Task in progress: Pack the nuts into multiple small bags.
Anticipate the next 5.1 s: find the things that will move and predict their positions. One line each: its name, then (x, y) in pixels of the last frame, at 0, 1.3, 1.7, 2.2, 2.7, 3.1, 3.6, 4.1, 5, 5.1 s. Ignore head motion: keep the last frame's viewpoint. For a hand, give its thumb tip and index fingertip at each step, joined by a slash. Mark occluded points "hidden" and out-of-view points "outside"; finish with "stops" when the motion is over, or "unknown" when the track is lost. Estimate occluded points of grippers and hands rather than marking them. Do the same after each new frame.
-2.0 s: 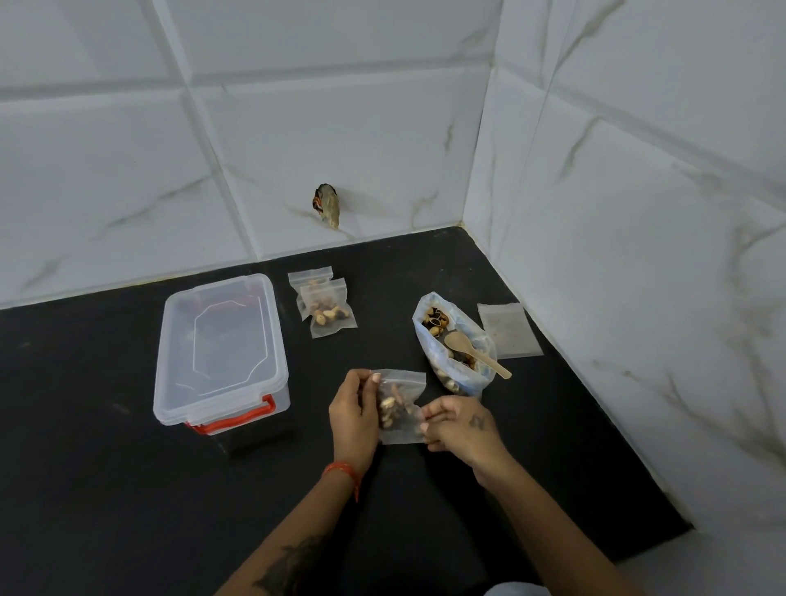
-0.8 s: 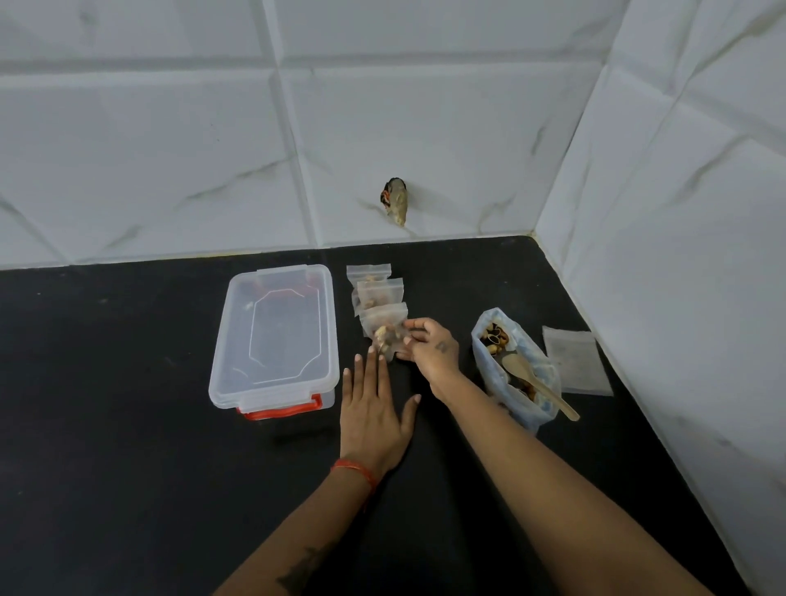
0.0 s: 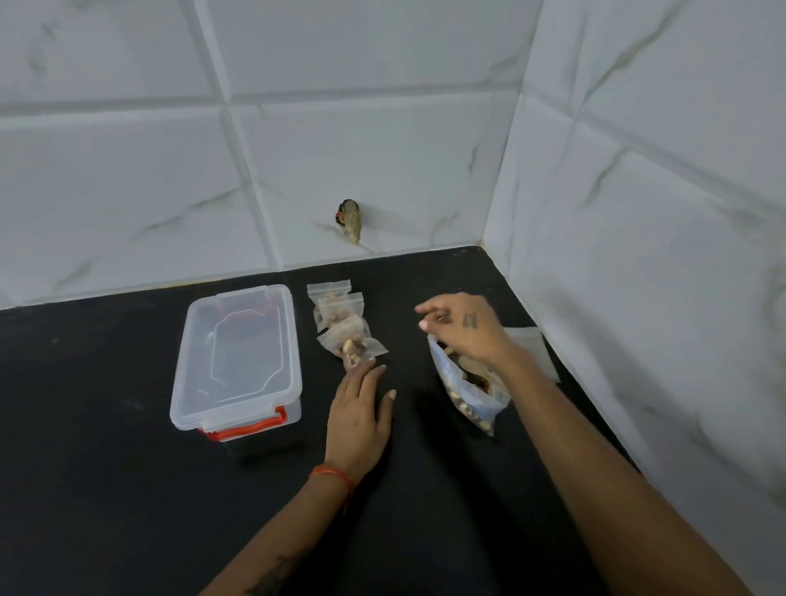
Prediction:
small clear zip bag: (533, 351) (527, 349) (531, 341) (460, 329) (459, 363) (461, 366) (453, 356) stops
left hand: (391, 390)/(382, 363) (469, 396)/(425, 352) (454, 389)/(416, 352) (455, 347)/(446, 334) (458, 357)/(460, 363) (446, 345)/(445, 351) (473, 408)/(463, 314) (473, 389)/(461, 322) (442, 347)/(441, 351) (435, 343)/(435, 346)
right hand: (421, 323)/(415, 308) (536, 324)/(522, 322) (542, 311)/(526, 309) (478, 335)/(478, 330) (449, 367)/(461, 356) (469, 349)/(481, 351) (467, 346)/(457, 349) (458, 356)/(459, 352) (453, 357)/(448, 341) (452, 360)/(454, 344)

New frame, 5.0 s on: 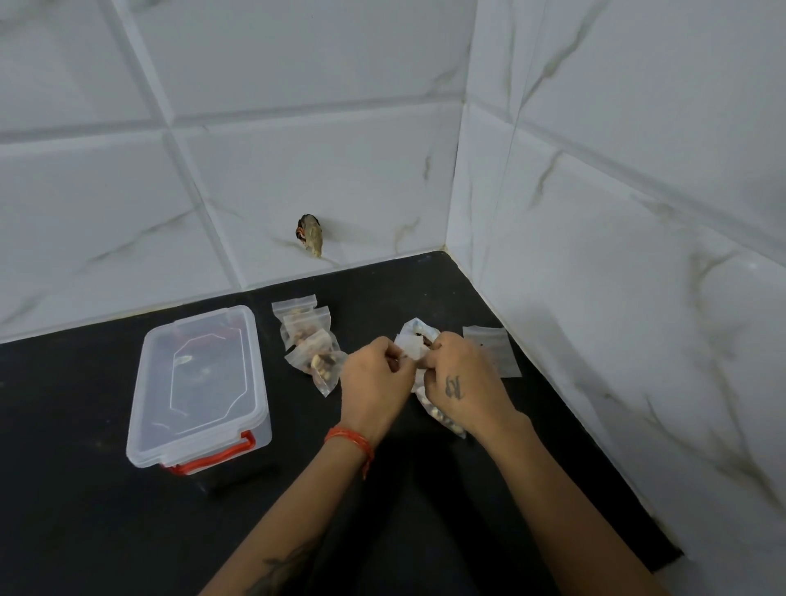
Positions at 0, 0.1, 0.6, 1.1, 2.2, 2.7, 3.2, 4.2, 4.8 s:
small clear zip bag: (411, 355) (412, 361) (413, 386) (403, 376) (386, 395) (397, 398) (405, 399) (406, 392) (403, 381)
small wooden spoon: (451, 372) (451, 372) (451, 372) (451, 372) (446, 357) (456, 372) (460, 372) (468, 380) (460, 366)
left hand: (405, 355)/(405, 359) (398, 351)/(398, 354) (434, 420)/(421, 326) (422, 398)/(413, 348) (403, 412)/(388, 363) (413, 409)/(398, 367) (423, 407)/(406, 369) (425, 402)/(408, 368) (428, 386)/(405, 352)
right hand: (417, 363)/(413, 348) (417, 366)/(418, 350) (431, 372)/(424, 355) (464, 346)/(462, 334) (474, 376)/(467, 372) (480, 374)/(472, 371) (480, 362)/(483, 370) (490, 394)/(487, 390) (490, 371)/(488, 372)

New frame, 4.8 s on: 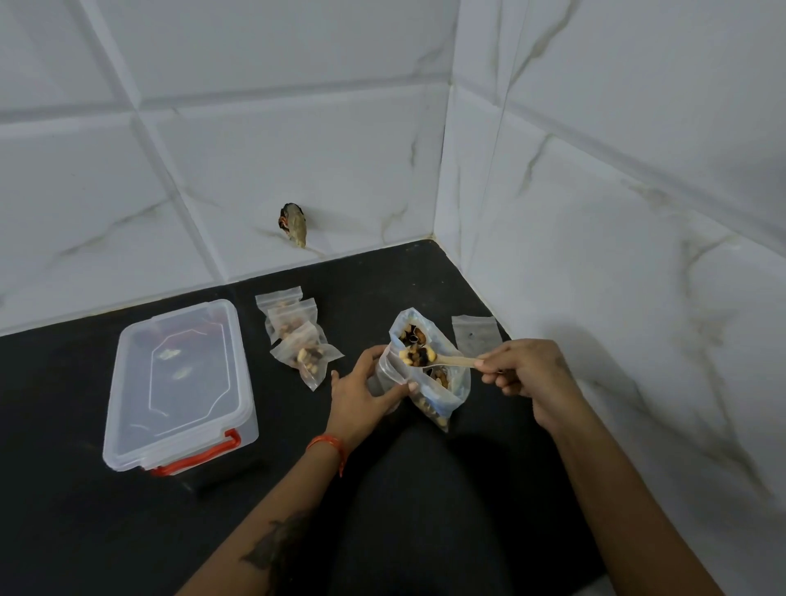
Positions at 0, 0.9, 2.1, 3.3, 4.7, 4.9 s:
small clear zip bag: (392, 374) (392, 375) (400, 390) (395, 385) (389, 382) (388, 381)
small wooden spoon: (448, 360) (446, 340) (453, 374) (457, 373) (416, 374) (416, 366)
left hand: (417, 379)/(394, 344) (414, 379)/(390, 346) (427, 402)/(399, 357) (419, 391)/(393, 351) (417, 382)/(396, 356) (417, 382)/(394, 355)
right hand: (479, 362)/(477, 363) (480, 341)/(476, 336) (477, 371)/(474, 372) (479, 388)/(476, 384) (431, 389)/(433, 385) (440, 375)/(435, 372)

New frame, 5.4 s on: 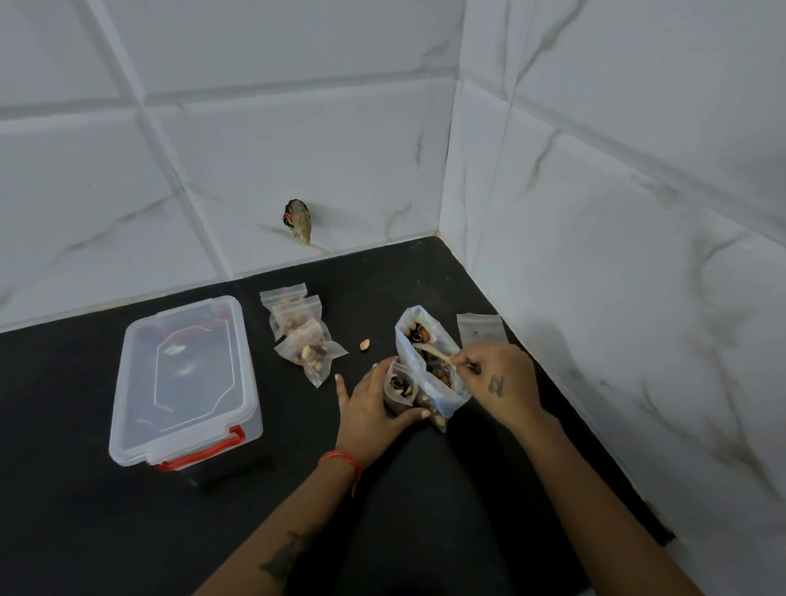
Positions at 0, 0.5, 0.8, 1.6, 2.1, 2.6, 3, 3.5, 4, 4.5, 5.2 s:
small wooden spoon: (440, 355) (457, 368) (457, 365) (462, 384) (467, 374) (439, 379) (418, 380) (431, 361) (456, 377) (444, 377) (444, 377)
left hand: (429, 405)/(397, 354) (429, 404)/(396, 352) (431, 402)/(396, 351) (432, 396)/(399, 347) (431, 396)/(401, 351) (424, 382)/(401, 354) (420, 378)/(395, 353) (419, 374)/(395, 350) (420, 381)/(395, 355) (424, 395)/(404, 369) (406, 432)/(395, 377)
right hand: (455, 362)/(449, 358) (478, 359)/(467, 357) (476, 356)/(472, 360) (465, 392)/(466, 390) (486, 385)/(485, 384) (463, 376)/(463, 379) (446, 390)/(443, 389) (463, 369)/(460, 361) (472, 372)/(473, 382) (393, 394)/(400, 387) (428, 373)/(426, 367)

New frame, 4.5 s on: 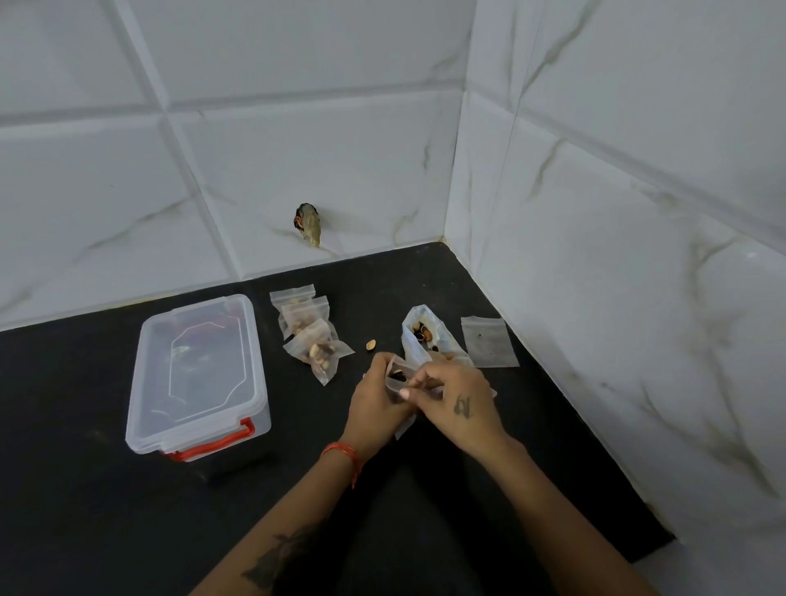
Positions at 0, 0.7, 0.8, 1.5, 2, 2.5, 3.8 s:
small clear zip bag: (402, 383) (407, 398) (408, 403) (398, 430) (394, 431) (392, 436) (327, 357)
left hand: (429, 393)/(410, 368) (411, 429)/(400, 376) (404, 407)/(396, 376) (381, 399)/(387, 401) (381, 402)/(383, 408) (376, 403)/(379, 415) (324, 366)/(301, 350)
right hand: (399, 391)/(405, 384) (433, 371)/(431, 365) (431, 372)/(427, 368) (396, 401)/(396, 396) (391, 405)/(389, 405) (406, 406)/(393, 410) (344, 365)/(348, 347)

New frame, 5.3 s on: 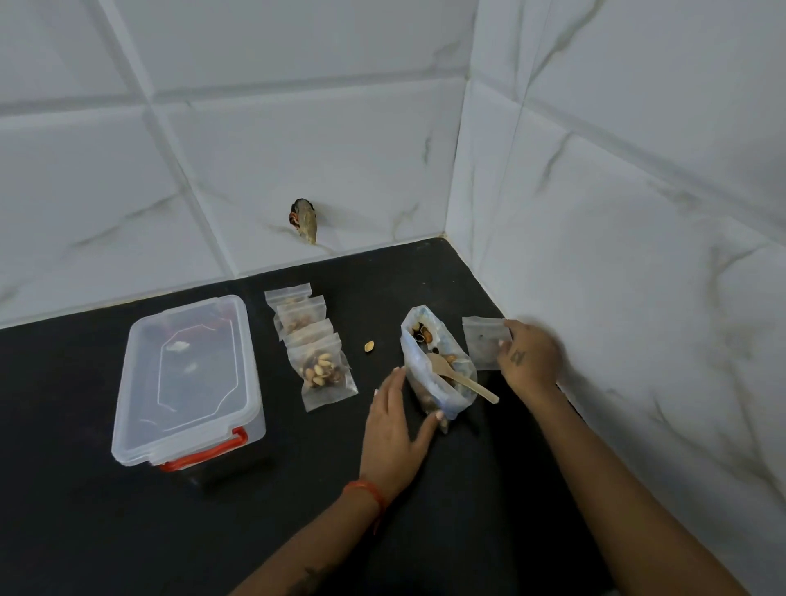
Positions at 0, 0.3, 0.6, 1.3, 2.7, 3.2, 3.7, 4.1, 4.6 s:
empty clear zip bag: (488, 343) (487, 343) (499, 327) (407, 403) (412, 402) (403, 410) (406, 398) (414, 390) (422, 392)
left hand: (441, 410)/(406, 365) (442, 421)/(413, 375) (443, 414)/(412, 374) (386, 371)/(395, 372) (418, 386)/(414, 389) (412, 379)/(405, 391) (415, 367)/(404, 375) (426, 424)/(427, 337) (437, 421)/(433, 350)
right hand: (506, 339)/(507, 324) (499, 352)/(490, 346) (522, 334)/(508, 321) (426, 405)/(423, 392) (409, 406)/(414, 399) (417, 389)/(420, 384) (420, 379)/(406, 371) (427, 398)/(417, 388) (428, 397)/(420, 381)

